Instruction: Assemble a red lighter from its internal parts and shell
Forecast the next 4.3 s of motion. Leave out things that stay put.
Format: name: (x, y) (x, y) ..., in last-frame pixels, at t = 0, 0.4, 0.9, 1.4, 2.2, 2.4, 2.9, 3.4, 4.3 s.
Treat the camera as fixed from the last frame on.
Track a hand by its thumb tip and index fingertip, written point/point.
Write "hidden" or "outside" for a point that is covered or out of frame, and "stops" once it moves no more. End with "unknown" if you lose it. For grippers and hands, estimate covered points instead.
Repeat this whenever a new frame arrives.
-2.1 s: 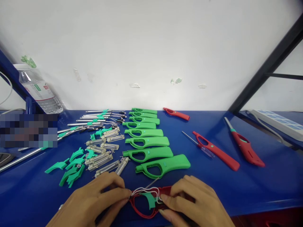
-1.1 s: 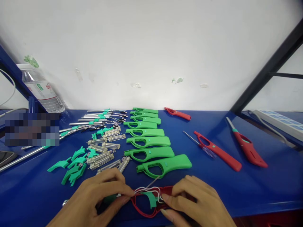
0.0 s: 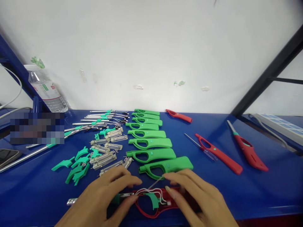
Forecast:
left hand: (137, 189)/(141, 183) (134, 193)/(145, 194) (136, 191)/(144, 195) (136, 191)/(145, 194) (136, 191)/(146, 191) (136, 193)/(145, 196) (138, 189)/(142, 198) (138, 190)/(143, 196) (134, 189)/(145, 190)
right hand: (170, 188)/(161, 180) (169, 183)/(159, 185) (165, 180)/(160, 186) (164, 182)/(160, 188) (163, 182)/(159, 188) (162, 183)/(159, 191) (162, 185)/(160, 193) (161, 184)/(158, 189) (161, 187)/(158, 192)

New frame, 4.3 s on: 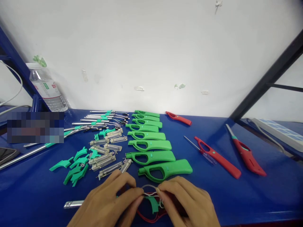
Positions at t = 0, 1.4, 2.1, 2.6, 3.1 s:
open red lighter shell with wires and metal nozzle: (153, 205) (137, 208) stops
clear plastic gas tank: (125, 166) hidden (144, 151) (142, 158) (137, 161)
left hand: (133, 191)/(145, 192) (110, 166)/(124, 165) (117, 164)/(124, 169) (122, 158)/(126, 162) (123, 160)/(120, 166)
right hand: (161, 189)/(157, 194) (127, 179)/(123, 178) (145, 154)/(145, 160) (142, 157)/(132, 158) (140, 155)/(130, 158)

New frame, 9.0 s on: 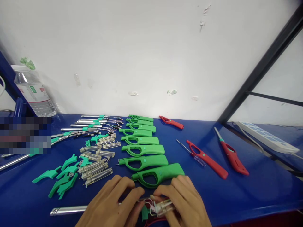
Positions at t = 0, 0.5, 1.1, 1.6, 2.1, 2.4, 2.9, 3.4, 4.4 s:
clear plastic gas tank: (164, 207) (170, 194) (166, 191) (167, 191) (167, 193) (166, 197) (164, 199) stops
right hand: (161, 193)/(157, 201) (164, 196)/(162, 179) (164, 190)/(159, 192) (165, 189)/(159, 190) (164, 191)/(158, 192) (163, 194)/(156, 193) (161, 196)/(154, 194) (161, 196)/(155, 194) (158, 196)/(152, 191)

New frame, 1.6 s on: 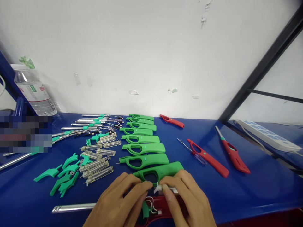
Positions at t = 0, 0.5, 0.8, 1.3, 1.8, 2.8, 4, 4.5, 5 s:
clear plastic gas tank: (168, 190) (168, 191) (167, 195) (165, 197) (166, 196) stops
left hand: (139, 192)/(152, 186) (141, 191)/(153, 188) (142, 192)/(152, 193) (140, 196)/(152, 193) (158, 195)/(157, 184) (140, 193)/(151, 196) unknown
right hand: (166, 187)/(160, 188) (165, 190)/(159, 191) (164, 192)/(157, 191) (161, 195)/(155, 192) (162, 194)/(156, 192) (159, 194)/(152, 189) (161, 194)/(154, 191) (160, 195)/(153, 190) (160, 193)/(153, 188)

